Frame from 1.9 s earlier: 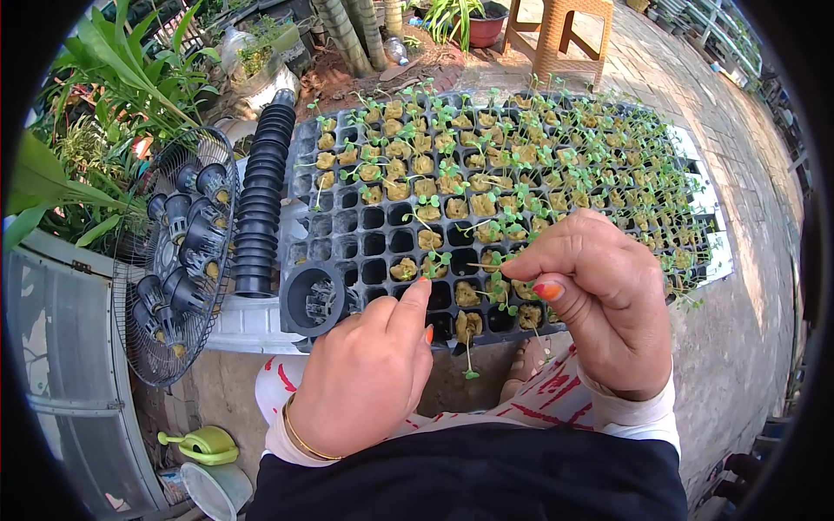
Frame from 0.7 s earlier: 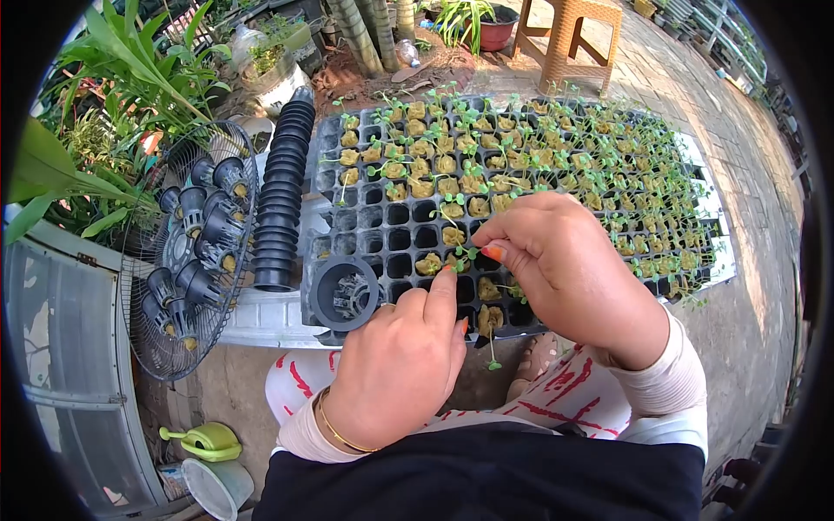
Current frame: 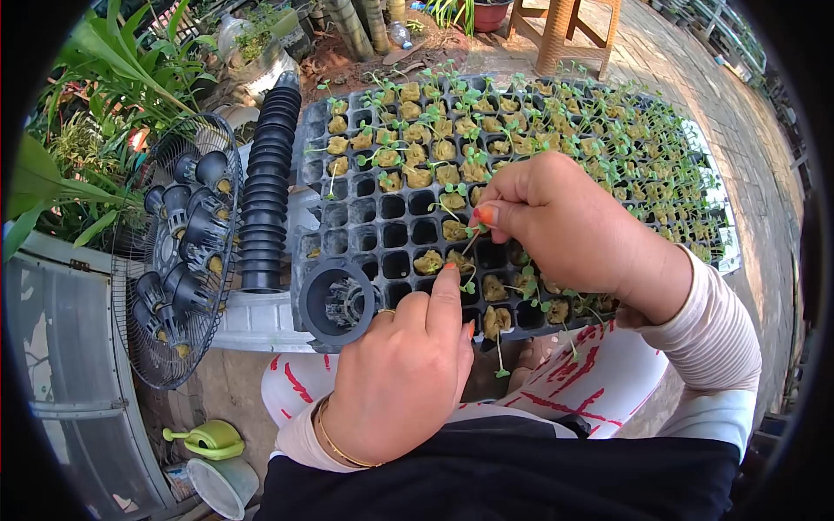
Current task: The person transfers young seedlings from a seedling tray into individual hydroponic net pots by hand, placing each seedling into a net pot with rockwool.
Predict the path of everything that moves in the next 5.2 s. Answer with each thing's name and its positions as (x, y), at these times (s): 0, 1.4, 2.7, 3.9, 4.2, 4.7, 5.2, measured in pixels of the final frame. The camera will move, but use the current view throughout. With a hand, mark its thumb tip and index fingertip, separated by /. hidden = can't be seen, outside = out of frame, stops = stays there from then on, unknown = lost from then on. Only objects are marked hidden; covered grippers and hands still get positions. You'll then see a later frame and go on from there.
thin wooden stick: (472, 241) (621, 340) (582, 400) (588, 397) (590, 394) (592, 402) hidden
seedling in rockwool cube: (460, 262) (486, 367) (493, 343) (501, 350) (500, 348) (499, 352) (464, 356)
left hand: (453, 337)/(451, 274) (464, 398)/(441, 345) (473, 372)/(465, 305) (480, 380)/(481, 313) (478, 382)/(480, 313) (481, 378)/(483, 309) (429, 388)/(440, 309)
right hand: (485, 212)/(489, 224) (717, 336)/(658, 309) (645, 440)/(619, 395) (642, 435)/(624, 401) (640, 426)/(623, 400) (649, 431)/(626, 400) (667, 451)/(632, 414)

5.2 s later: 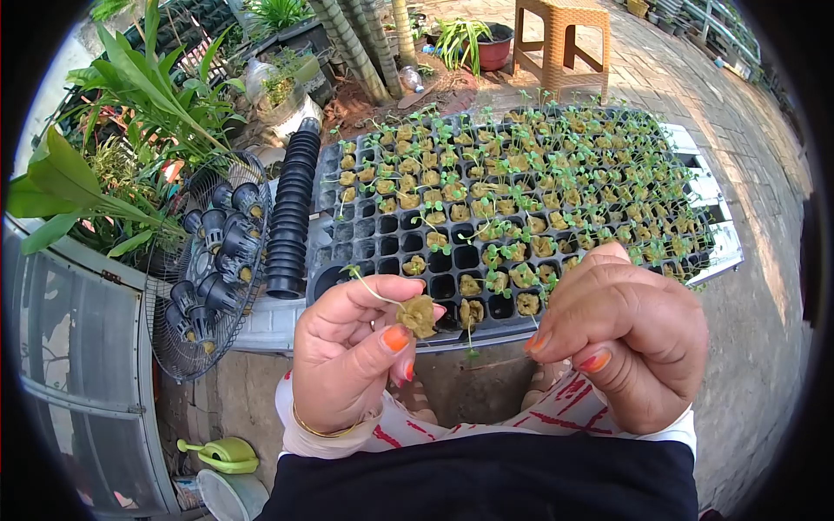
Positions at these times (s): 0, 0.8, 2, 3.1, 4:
seedling in rockwool cube: (417, 315) (399, 381) (499, 331) (515, 301) (485, 319)
black slotted net pot: (334, 281) (334, 281) (334, 281) (339, 292) (390, 301)
left hand: (387, 335)/(400, 280) (360, 385)/(404, 348) (366, 368)/(338, 314) (325, 308)/(309, 226) (356, 310)/(379, 240)
right hand: (575, 372)/(553, 352) (563, 391)/(545, 377) (501, 378)/(514, 301) (520, 330)/(521, 281) (505, 332)/(489, 303)

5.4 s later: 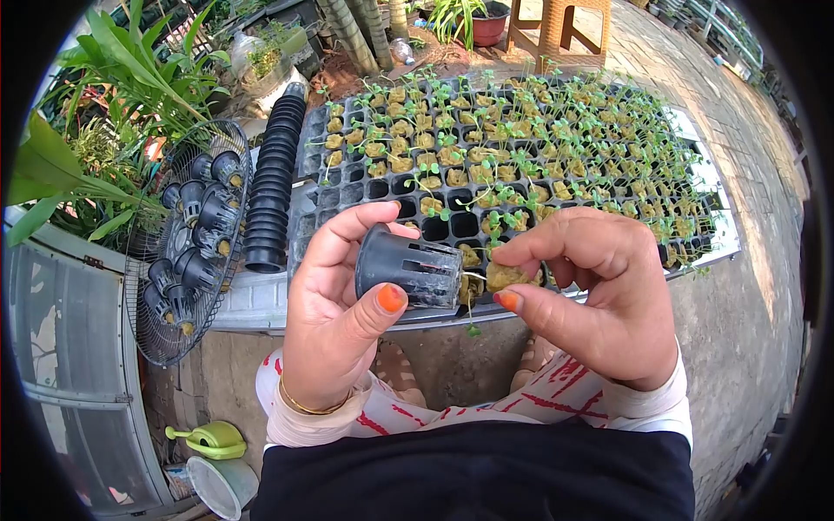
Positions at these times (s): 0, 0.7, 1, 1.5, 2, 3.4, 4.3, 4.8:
seedling in rockwool cube: (509, 276) (492, 277) (484, 285) (487, 273) (479, 274) hidden (471, 288) (464, 293)
black slotted net pot: (409, 270) (426, 268) (427, 271) (424, 266) (426, 267) (470, 231) (482, 245) (480, 251)
left hand: (395, 291)/(382, 203) (410, 281)/(404, 208) (409, 277)/(403, 211) (412, 272)/(407, 215) (410, 264)/(409, 211) (422, 322)/(387, 187) (464, 329)/(457, 301) (460, 330)/(454, 298)
right hand: (510, 308)/(507, 260) (505, 301)/(500, 265) (500, 300)/(496, 276) (497, 293)/(491, 262) (500, 290)/(498, 272) (504, 281)/(492, 219) (506, 302)/(471, 219) (499, 315)/(472, 226)

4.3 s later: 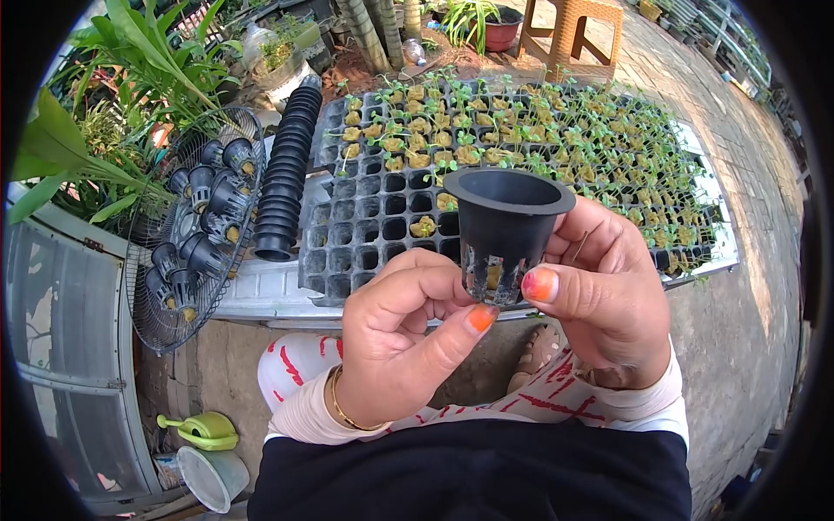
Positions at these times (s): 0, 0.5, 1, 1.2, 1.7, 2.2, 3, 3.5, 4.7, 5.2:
thin wooden stick: (580, 247) (582, 251) (583, 244) (585, 245) (579, 250) (595, 235) (622, 208) (520, 354) (531, 322) (433, 300)
seedling in rockwool cube: (494, 277) (487, 281) (491, 269) (494, 273) (500, 280) (484, 281) (470, 284) (465, 289) (470, 287) (253, 248)
black slotted net pot: (506, 237) (503, 242) (509, 230) (511, 233) (499, 242) (467, 257) (461, 284) (475, 311) (480, 307) (269, 232)
left hand: (484, 318)/(477, 291) (480, 319)/(474, 288) (473, 307)/(478, 275) (470, 313)/(483, 284) (478, 302)/(479, 297) (465, 353)/(426, 214) (473, 346)/(450, 231) (479, 346)/(463, 260) (478, 332)/(474, 256) (293, 280)/(260, 194)
right hand: (534, 288)/(496, 212) (526, 300)/(496, 219) (525, 284)/(499, 207) (531, 287)/(507, 208) (520, 300)/(495, 219) (492, 325)/(509, 245) (738, 293)/(645, 214) (558, 431)/(560, 393) (583, 397)/(570, 351) (508, 306)/(486, 291)

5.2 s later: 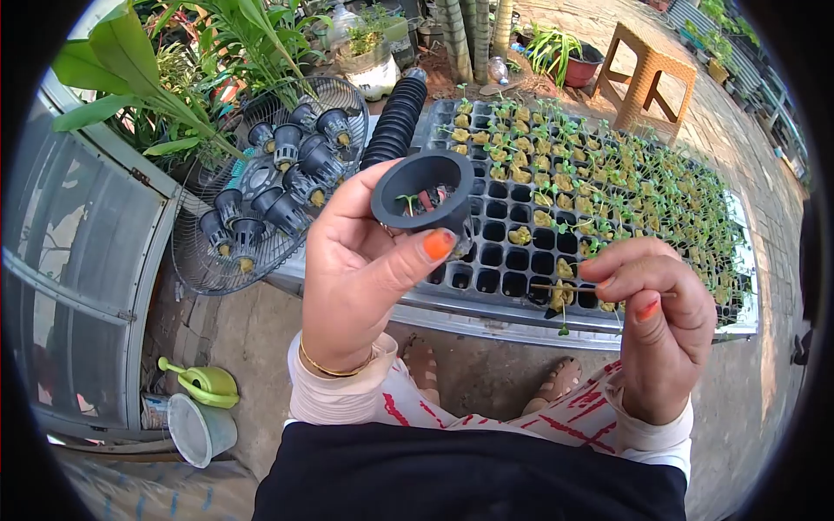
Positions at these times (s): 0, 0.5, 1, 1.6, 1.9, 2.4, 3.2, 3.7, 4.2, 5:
thin wooden stick: (573, 289) hidden hidden (613, 215) (676, 249) (648, 260) (588, 256) hidden hidden hidden
seedling in rockwool cube: (420, 208) (254, 226) (263, 239) (277, 256) stops
black slotted net pot: (425, 199) (224, 201) (248, 232) (256, 237) stops
seedling in rockwool cube: (564, 270) (564, 270) (564, 270) (564, 270) (564, 270) (564, 270) (564, 270) (563, 268) (565, 267) (564, 252)
left hand: (447, 249)/(419, 163) (211, 200)/(209, 187) (257, 225)/(244, 224) (411, 242)/(389, 198) (502, 277)/(503, 241) (529, 315)/(554, 278) (540, 278)/(559, 258) (539, 273)/(556, 256) (543, 276)/(558, 256) (559, 265)/(561, 215)
right hand: (637, 297)/(607, 291) (265, 199)/(272, 165) (256, 234)/(260, 209) (665, 163)/(603, 142) (686, 240)/(679, 216) (660, 288)/(660, 268) (605, 270)/(602, 248) (592, 280)/(579, 259) (592, 277)/(586, 257) (694, 262)/(680, 225)

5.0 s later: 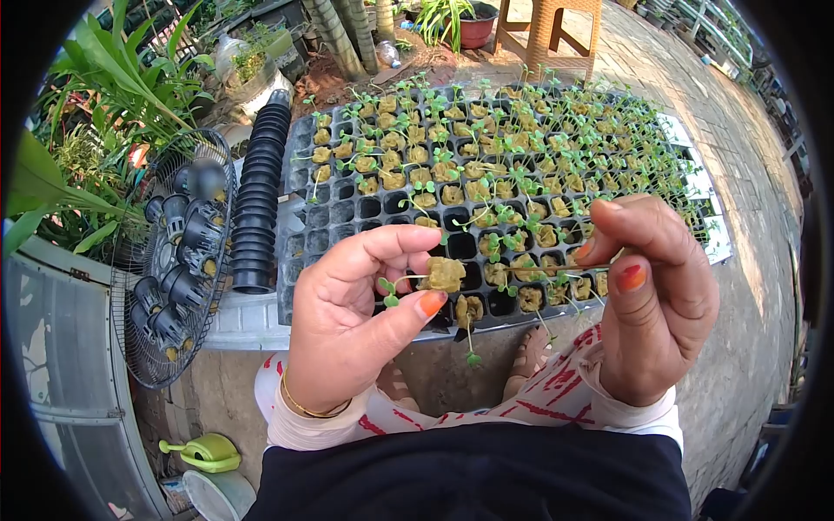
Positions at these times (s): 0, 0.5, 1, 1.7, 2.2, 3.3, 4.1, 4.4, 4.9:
seedling in rockwool cube: (444, 274) (445, 293) (447, 304) (473, 309) (489, 298) hidden (515, 251) (511, 256) (505, 265)
black slotted net pot: (252, 283) (252, 283) (252, 283) (252, 283) (252, 283) (252, 285) (254, 290) (259, 303) (251, 334)
left hand: (437, 296)/(426, 232) (420, 315)/(441, 256) (423, 336)/(443, 256) (446, 333)/(447, 245) (440, 343)/(447, 269) (256, 283)/(231, 279) (260, 307)/(238, 282) (258, 323)/(239, 292) (276, 357)/(236, 304)
right hand: (624, 271)/(595, 209) (478, 350)/(488, 275) (480, 336)/(495, 288) (479, 336)/(492, 288) (498, 320)/(508, 277) unknown

